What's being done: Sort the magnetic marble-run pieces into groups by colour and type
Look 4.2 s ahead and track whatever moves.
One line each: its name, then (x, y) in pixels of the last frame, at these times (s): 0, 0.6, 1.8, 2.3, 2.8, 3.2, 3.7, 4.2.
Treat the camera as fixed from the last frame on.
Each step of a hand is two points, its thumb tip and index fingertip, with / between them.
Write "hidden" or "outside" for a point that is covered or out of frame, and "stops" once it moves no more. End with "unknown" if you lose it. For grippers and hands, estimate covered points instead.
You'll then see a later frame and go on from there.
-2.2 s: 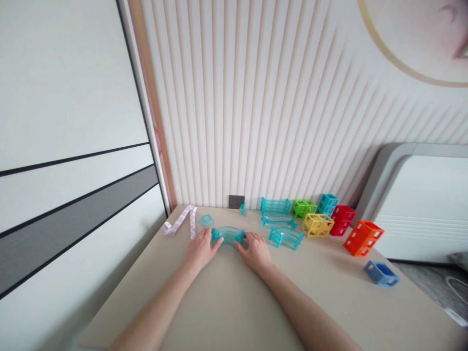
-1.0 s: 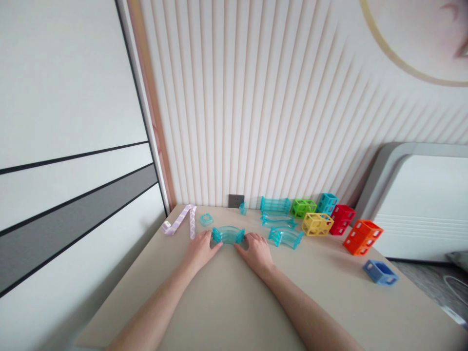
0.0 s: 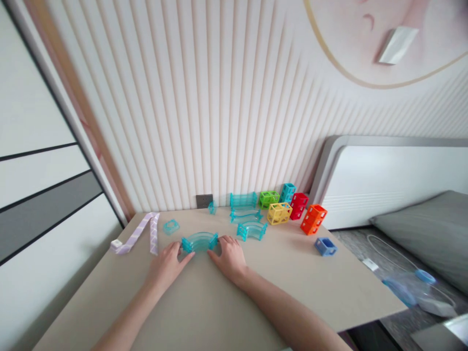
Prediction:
curved translucent teal track: (200, 242) (238, 245) (257, 245) (259, 245) (257, 250) (256, 252) stops
left hand: (190, 251)/(182, 254) (223, 258)/(214, 258) (242, 261)/(232, 260) (236, 254)/(234, 258) (237, 254)/(238, 257) (237, 254)/(239, 256) (235, 256)/(236, 257) (205, 242)/(210, 238)
right hand: (210, 251)/(216, 244) (245, 258)/(249, 249) (264, 260)/(266, 250) (265, 259)/(266, 247) (266, 259)/(267, 248) (267, 260)/(269, 248) (266, 261)/(267, 249) (261, 298)/(257, 282)

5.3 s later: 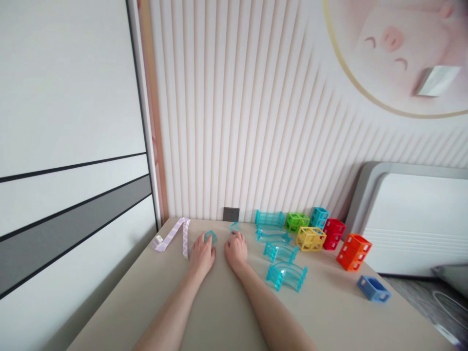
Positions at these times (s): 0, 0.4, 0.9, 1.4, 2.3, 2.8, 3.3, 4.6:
flat teal frame with round hole: (210, 237) (219, 241) (220, 238) (231, 244) stops
small teal cup-shaped track piece: (235, 228) (226, 245) (238, 242) stops
left hand: (210, 246)/(212, 237) (215, 248)/(218, 244) (223, 242)/(219, 230) (233, 252)/(230, 235) (232, 246)/(231, 236) (234, 249)/(233, 237) (234, 252)/(231, 245) (233, 250)/(230, 240)
right hand: (230, 241)/(226, 235) (228, 267)/(219, 256) (239, 249)/(244, 237) (243, 248)/(244, 237) (245, 245)/(242, 238) (242, 248)/(244, 234) (242, 248)/(242, 236) (241, 248)/(239, 238)

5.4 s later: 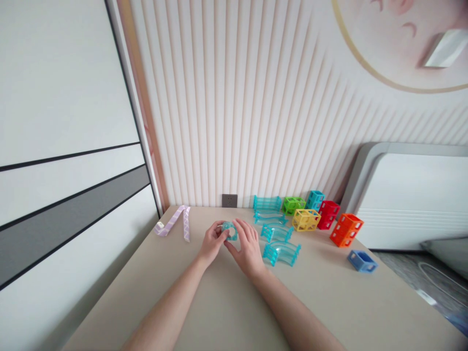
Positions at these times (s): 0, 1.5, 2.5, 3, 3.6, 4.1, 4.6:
flat teal frame with round hole: (230, 231) (272, 217) (307, 241) (308, 243) stops
small teal cup-shaped track piece: (233, 232) (274, 221) (309, 243) (310, 246) stops
left hand: (230, 229)/(227, 225) (224, 225)/(234, 233) (227, 228)/(237, 238) (232, 232)/(236, 238) (177, 225)/(175, 220) (176, 225)/(180, 224) (165, 226)/(163, 219)
right hand: (227, 241)/(231, 221) (267, 225)/(273, 205) (303, 244)/(304, 230) (305, 248)/(302, 234) (309, 247)/(312, 226) (311, 243)/(312, 226) (316, 239)/(314, 226)

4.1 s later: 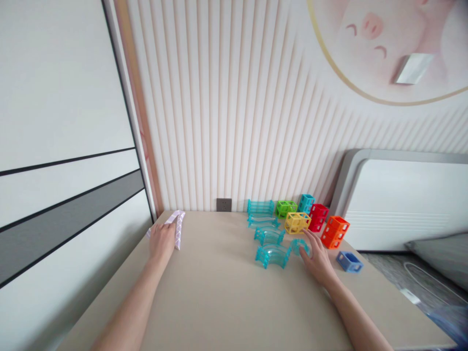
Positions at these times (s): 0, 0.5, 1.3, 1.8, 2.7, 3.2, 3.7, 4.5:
lilac and white snake puzzle: (172, 218) (170, 222) (218, 223) (227, 235) (208, 247) (204, 250) (205, 245) (209, 241)
left hand: (169, 229)/(174, 229) (158, 231)/(156, 224) (194, 231)/(192, 226) (202, 235)/(199, 230) (190, 225)/(197, 225) (205, 236)/(208, 225) (200, 231)/(201, 223) (208, 248)/(216, 232)
right hand: (301, 245)/(303, 228) (306, 241)/(304, 228) (228, 232)/(220, 237) (230, 248)/(228, 260) (216, 272)/(211, 265) (212, 274)/(209, 267) (217, 268)/(216, 259) (222, 264)/(220, 255)

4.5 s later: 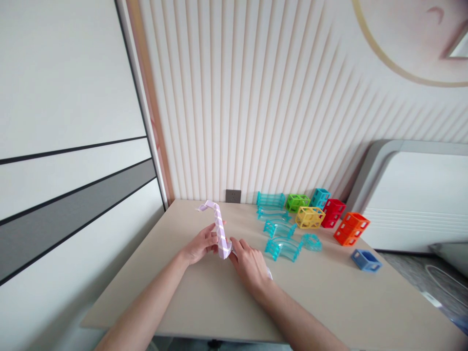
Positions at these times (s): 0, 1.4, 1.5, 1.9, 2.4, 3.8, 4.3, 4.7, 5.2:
lilac and white snake puzzle: (220, 231) (217, 223) stops
right hand: (231, 253)/(229, 244) (233, 244)/(230, 232) (233, 245)/(230, 232) (232, 245)/(232, 234) (231, 245)/(231, 242) (227, 250)/(227, 252) (225, 252)/(229, 253) (226, 251)/(230, 252) (225, 250)/(228, 248)

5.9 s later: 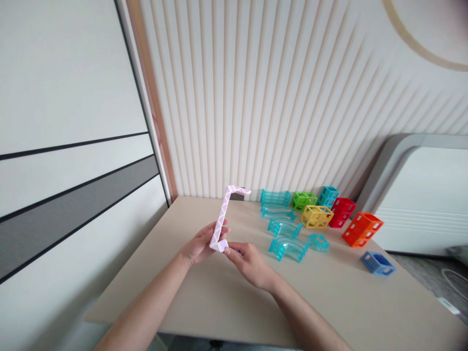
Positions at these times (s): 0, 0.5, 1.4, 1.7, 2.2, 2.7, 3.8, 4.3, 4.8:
lilac and white snake puzzle: (220, 221) (222, 231) (221, 228) (222, 232) (222, 235) (220, 230) stops
left hand: (214, 231)/(226, 222) (219, 228)/(222, 223) (220, 224)/(220, 219) (219, 227)/(221, 223) (217, 226)/(219, 220) (218, 223)/(218, 218) (225, 242)/(222, 231) (228, 242)/(227, 235) (227, 240)/(228, 230)
right hand: (224, 249)/(226, 262) (230, 240)/(223, 260) (224, 248)/(222, 257) (232, 253)/(225, 263) (237, 252)/(228, 270) (235, 238)/(228, 249) (236, 236)/(231, 248) (234, 239)/(232, 237) (235, 236)/(234, 243)

